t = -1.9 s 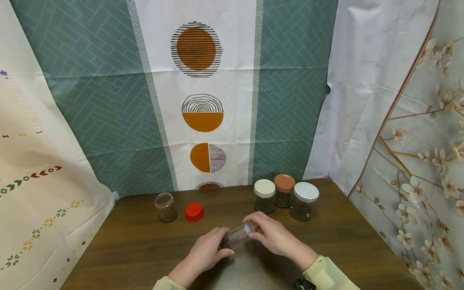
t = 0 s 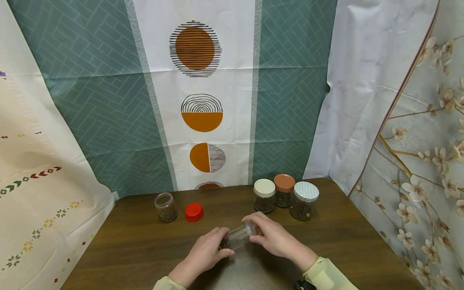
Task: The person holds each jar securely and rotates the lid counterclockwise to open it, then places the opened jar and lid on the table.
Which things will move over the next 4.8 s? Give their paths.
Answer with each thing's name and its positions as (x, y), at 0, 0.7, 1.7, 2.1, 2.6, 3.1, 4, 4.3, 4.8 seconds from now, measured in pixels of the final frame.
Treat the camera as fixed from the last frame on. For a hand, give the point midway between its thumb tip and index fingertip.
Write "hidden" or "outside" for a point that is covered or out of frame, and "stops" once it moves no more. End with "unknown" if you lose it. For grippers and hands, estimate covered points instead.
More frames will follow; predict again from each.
small clear plastic jar: (237, 236) (237, 236) (237, 237) (237, 237) (238, 237) (238, 236) (236, 235) (228, 234) (217, 233)
left hand: (230, 246) (230, 246) (230, 245) (231, 246) (230, 245) (230, 246) (227, 244) (222, 244) (214, 244)

